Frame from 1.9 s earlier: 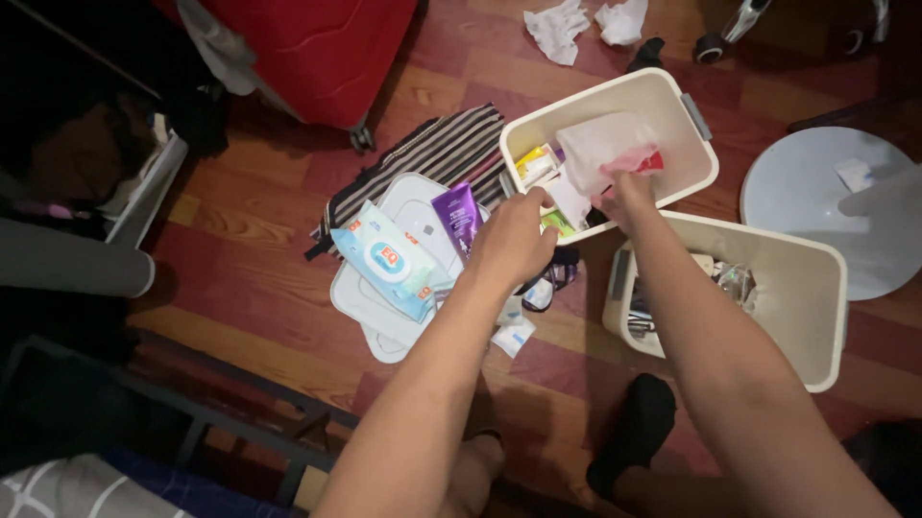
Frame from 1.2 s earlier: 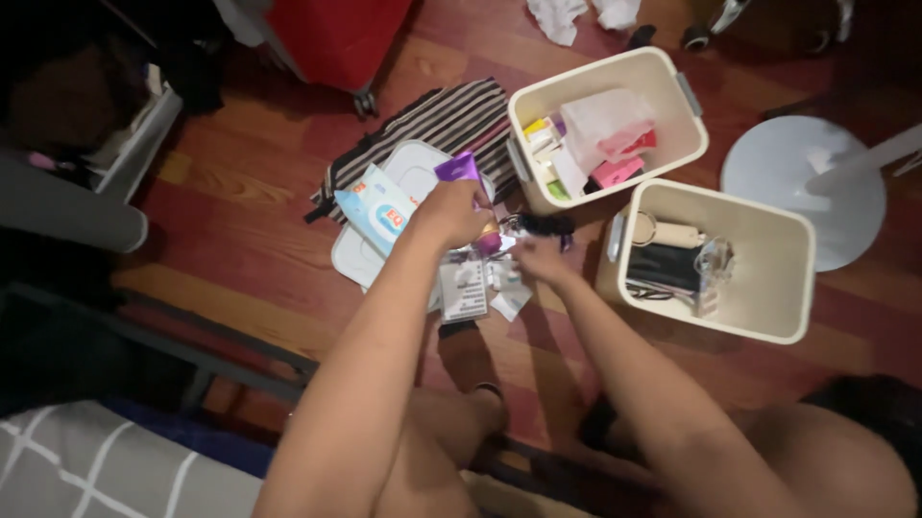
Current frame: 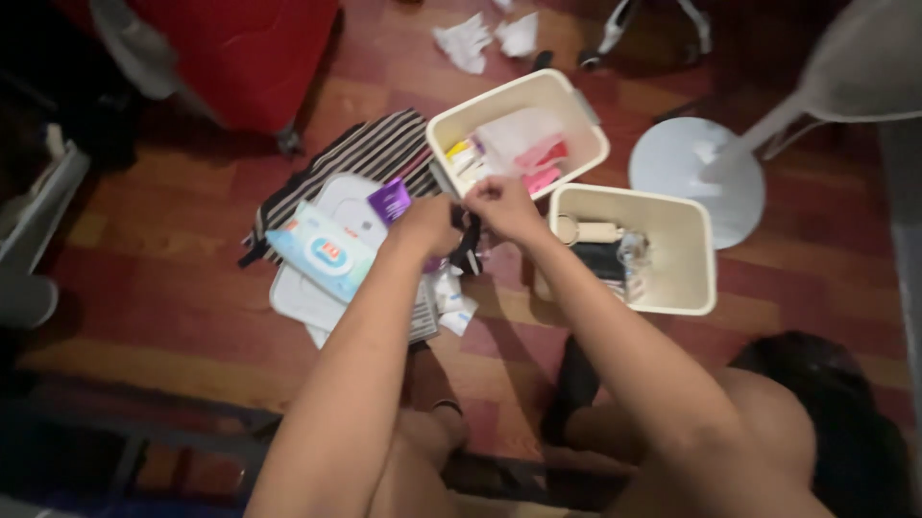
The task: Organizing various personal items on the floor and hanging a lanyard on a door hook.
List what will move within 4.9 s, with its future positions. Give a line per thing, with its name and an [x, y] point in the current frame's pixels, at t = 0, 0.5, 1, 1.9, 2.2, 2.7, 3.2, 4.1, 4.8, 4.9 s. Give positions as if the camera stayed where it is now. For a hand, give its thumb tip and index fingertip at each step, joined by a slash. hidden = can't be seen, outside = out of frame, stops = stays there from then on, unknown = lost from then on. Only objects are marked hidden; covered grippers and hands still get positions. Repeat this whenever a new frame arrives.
dark lanyard with ID badge: [468, 235] [524, 213] [562, 184] [513, 213] [486, 257] [509, 255] [534, 225] [551, 218] stops
left hand: [456, 234]/[454, 210] [497, 244]/[485, 222] [492, 178]/[475, 166] [434, 248]/[424, 239] [469, 247]/[471, 237] [491, 245]/[494, 237] [497, 243]/[483, 245] [506, 238]/[483, 239] [538, 232]/[526, 228] [535, 214]/[520, 213]
right hand: [466, 201]/[470, 202] [564, 174]/[570, 166] [631, 223]/[622, 205] [568, 200]/[561, 177] [499, 275]/[485, 221] [501, 265]/[497, 211] [547, 215]/[561, 197] [592, 193]/[598, 177] [569, 212]/[568, 192] [569, 212]/[572, 187]

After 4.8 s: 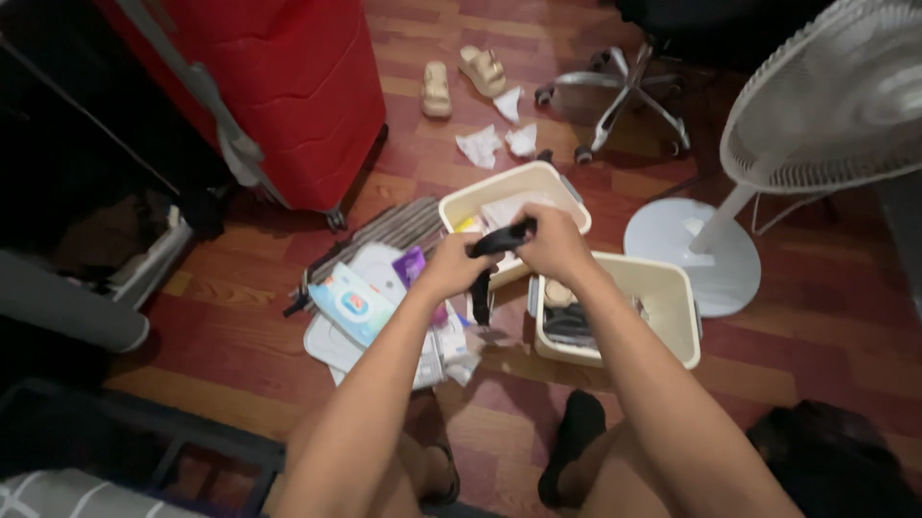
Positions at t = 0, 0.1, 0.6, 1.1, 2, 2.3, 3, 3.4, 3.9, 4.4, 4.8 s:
dark lanyard with ID badge: [497, 243] [491, 237] [494, 188] [468, 151] outside outside outside outside outside outside outside
left hand: [500, 261]/[494, 260] [494, 245]/[486, 247] [479, 200]/[473, 198] [425, 184]/[420, 172] outside outside outside outside outside outside outside
right hand: [521, 244]/[519, 230] [521, 244]/[522, 226] [524, 208]/[519, 200] [506, 91]/[506, 99] unknown

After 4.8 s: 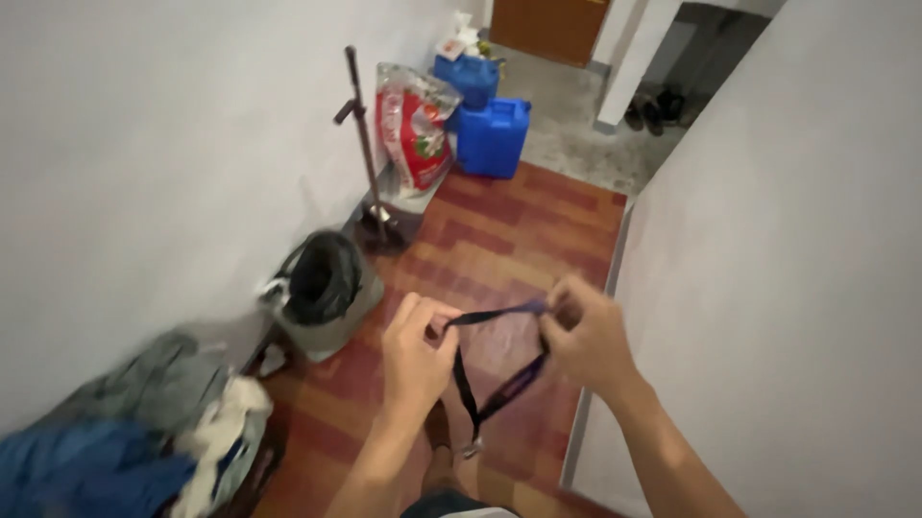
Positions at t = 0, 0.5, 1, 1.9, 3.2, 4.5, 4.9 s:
dark lanyard with ID badge: [493, 338] [547, 134] [598, 48] outside outside outside outside
left hand: [453, 321]/[454, 309] [528, 88]/[525, 76] [567, 60]/[571, 53] outside outside outside outside
right hand: [539, 312]/[552, 310] [553, 152]/[561, 134] [627, 5]/[630, 12] outside outside outside outside

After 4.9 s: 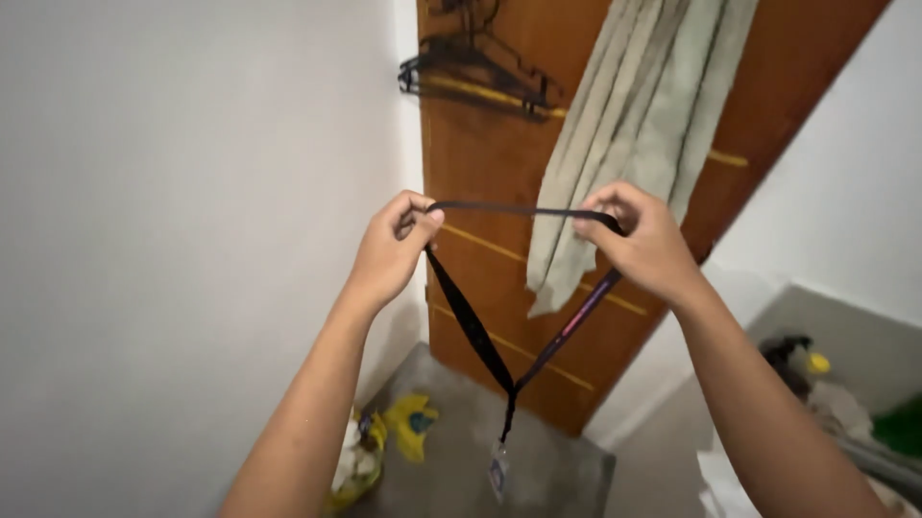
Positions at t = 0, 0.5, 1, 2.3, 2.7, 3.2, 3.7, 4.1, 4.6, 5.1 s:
dark lanyard with ID badge: [511, 273] [454, 121] [446, 105] [301, 256] [298, 282] [298, 282] hidden hidden hidden hidden
left hand: [439, 216]/[436, 222] [426, 16]/[421, 13] [409, 3]/outside [184, 137]/[164, 111] [263, 278]/[225, 261] [329, 412]/[309, 406] [339, 501]/[315, 489] outside unknown
right hand: [575, 222]/[584, 218] [517, 9]/[532, 3] outside [239, 124]/[219, 108] [334, 235]/[316, 217] [374, 272]/[353, 293] [369, 299]/[362, 331] outside unknown

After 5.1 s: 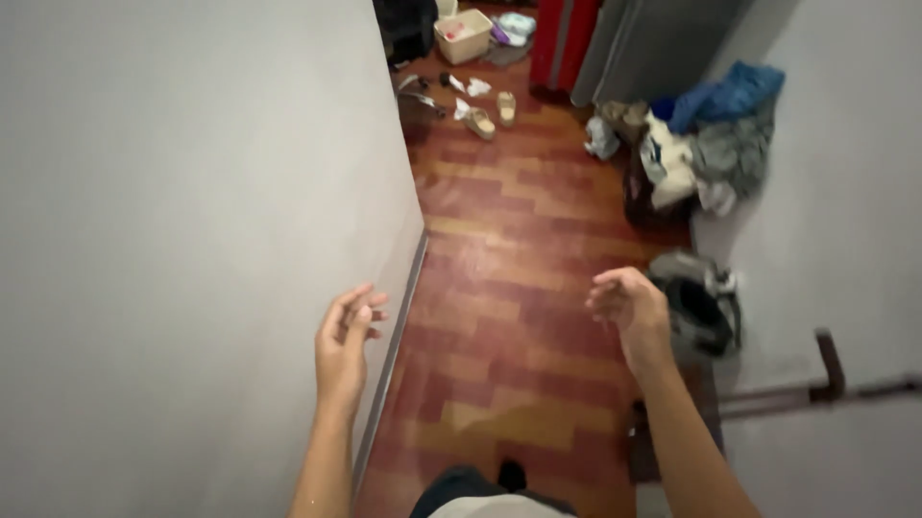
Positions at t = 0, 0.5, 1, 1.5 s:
left hand: [363, 307]/[368, 286] [469, 130]/[473, 125] [544, 6]/[546, 1] outside
right hand: [633, 277]/[604, 285] [671, 114]/[649, 124] [688, 21]/[671, 32] outside

